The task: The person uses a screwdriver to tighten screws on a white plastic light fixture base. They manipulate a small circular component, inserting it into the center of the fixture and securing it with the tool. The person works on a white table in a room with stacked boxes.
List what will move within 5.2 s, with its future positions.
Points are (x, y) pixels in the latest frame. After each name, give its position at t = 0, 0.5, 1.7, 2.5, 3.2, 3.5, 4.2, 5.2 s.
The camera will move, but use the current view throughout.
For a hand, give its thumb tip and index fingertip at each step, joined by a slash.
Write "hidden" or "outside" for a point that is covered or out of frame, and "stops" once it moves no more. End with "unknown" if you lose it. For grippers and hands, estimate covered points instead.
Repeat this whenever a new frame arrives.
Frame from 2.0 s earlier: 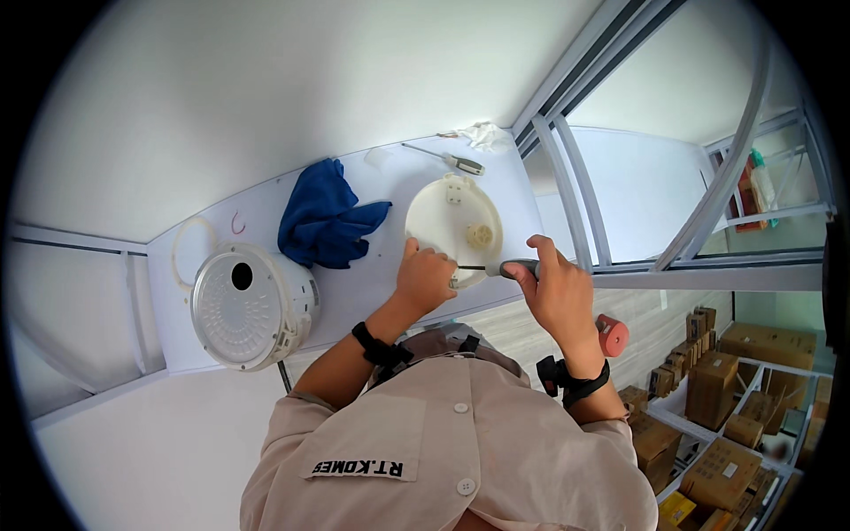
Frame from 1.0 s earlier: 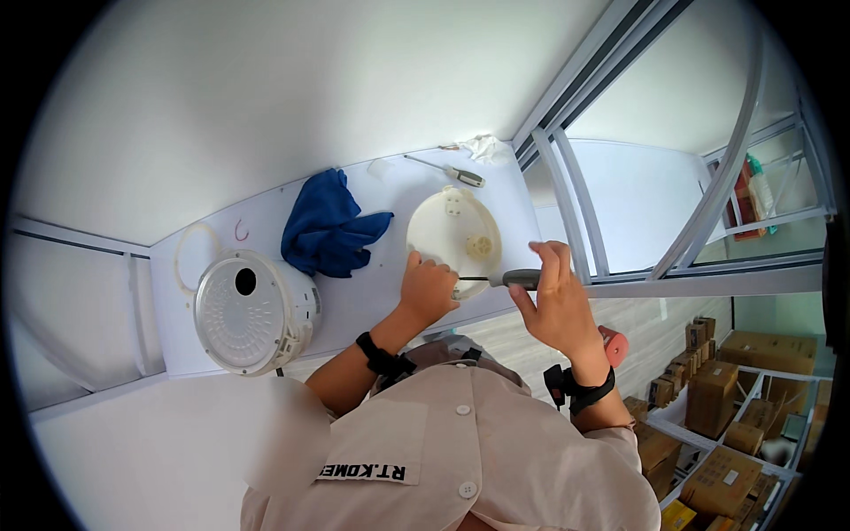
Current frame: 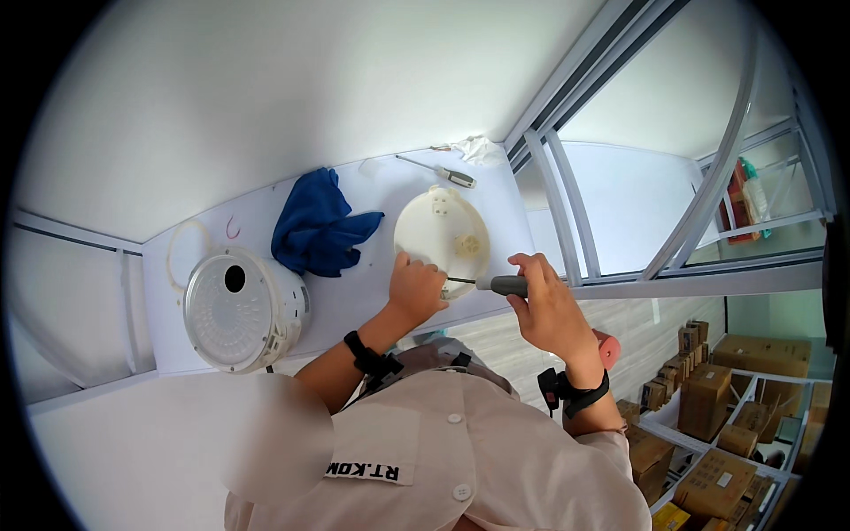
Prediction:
large gray-handled screwdriver: (501, 284) (497, 284) (493, 283) (489, 281) (494, 275) (486, 278) (489, 328) (470, 327)
left hand: (445, 301)/(437, 288) (445, 301)/(438, 287) (442, 302)/(438, 284) (440, 303)/(438, 281) (411, 287)/(407, 266) (377, 293)/(375, 283) (393, 288)/(392, 288) (370, 292)/(373, 289)
right hand: (502, 286)/(516, 255) (501, 290)/(514, 265) (499, 289)/(512, 277) (492, 289)/(511, 272) (499, 287)/(520, 266) (495, 291)/(515, 271) (500, 346)/(524, 323) (495, 346)/(511, 318)

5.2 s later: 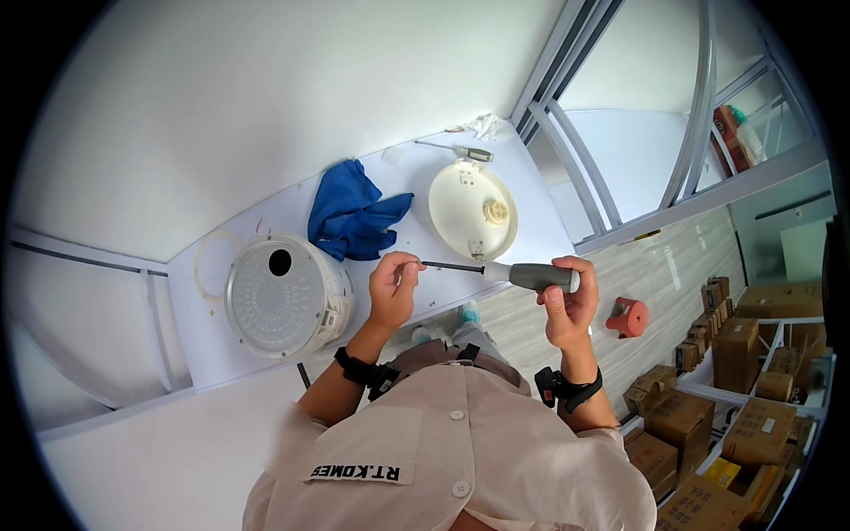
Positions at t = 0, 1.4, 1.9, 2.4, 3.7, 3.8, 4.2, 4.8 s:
large gray-handled screwdriver: (518, 275) (525, 269) (527, 269) (526, 267) (558, 261) (557, 262) (555, 250) (529, 240)
small metal screw: (420, 263) (429, 259) (430, 261) (431, 259) (471, 261) (473, 261) (492, 243) (477, 237)
left hand: (414, 264)/(416, 262) (425, 264)/(428, 256) (425, 261)/(429, 255) (425, 262)/(428, 257) (465, 263)/(473, 257) (467, 263)/(476, 257) (474, 261)/(480, 235) (480, 270)/(473, 231)
right hand: (546, 287)/(554, 262) (556, 279)/(560, 256) (559, 278)/(563, 255) (559, 276)/(563, 254) (583, 254)/(584, 249) (583, 254)/(585, 248) (568, 249)/(579, 242) (535, 244)/(548, 231)

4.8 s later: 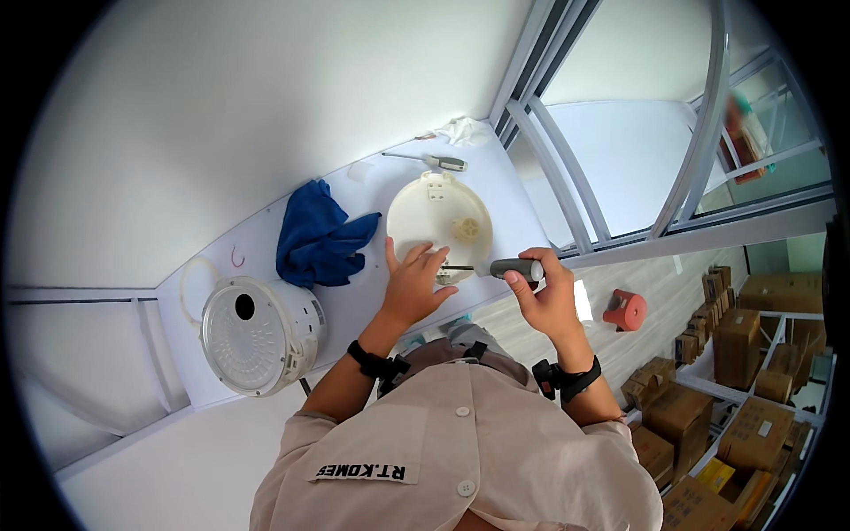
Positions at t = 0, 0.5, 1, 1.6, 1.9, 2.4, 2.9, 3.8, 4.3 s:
large gray-handled screwdriver: (498, 268) (493, 273) (496, 275) (492, 276) (491, 276) (493, 271) (501, 274) (492, 289) (498, 285)
round white plastic fixture base: (440, 227) (440, 228) (438, 225) (440, 225) (440, 226) (441, 225) (453, 234) stops
left hand: (453, 290)/(444, 250) (453, 291)/(445, 272) (453, 287)/(444, 268) (454, 289)/(445, 267) (454, 289)/(445, 267) (450, 289)/(444, 268) (459, 298)/(454, 275) (463, 296)/(459, 266) (462, 296)/(457, 266)
right hand: (504, 273)/(521, 257) (497, 282)/(515, 264) (499, 283)/(518, 266) (496, 285)/(515, 267) (491, 287)/(512, 268) (478, 273)/(520, 275) (492, 275)/(513, 251) (486, 298)/(510, 266) (502, 299)/(511, 269)

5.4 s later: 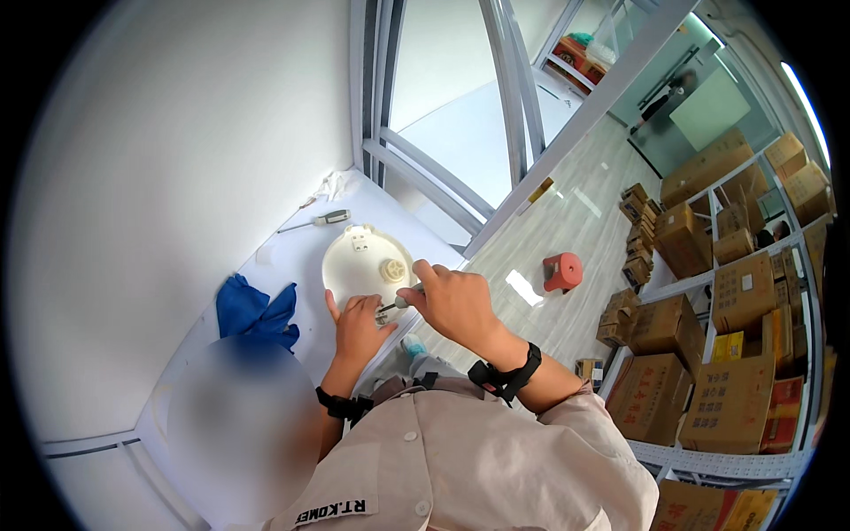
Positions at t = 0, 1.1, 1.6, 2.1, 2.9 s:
large gray-handled screwdriver: (410, 296) (405, 296) (399, 290) (453, 315) (746, 431)
left hand: (394, 326)/(381, 301) (390, 325)/(379, 305) (381, 326)/(373, 305) (381, 325)/(371, 303) (431, 318)/(423, 295)
right hand: (416, 304)/(423, 276) (414, 307)/(410, 288) (397, 295)/(403, 275) (467, 301)/(480, 286) (710, 474)/(747, 445)

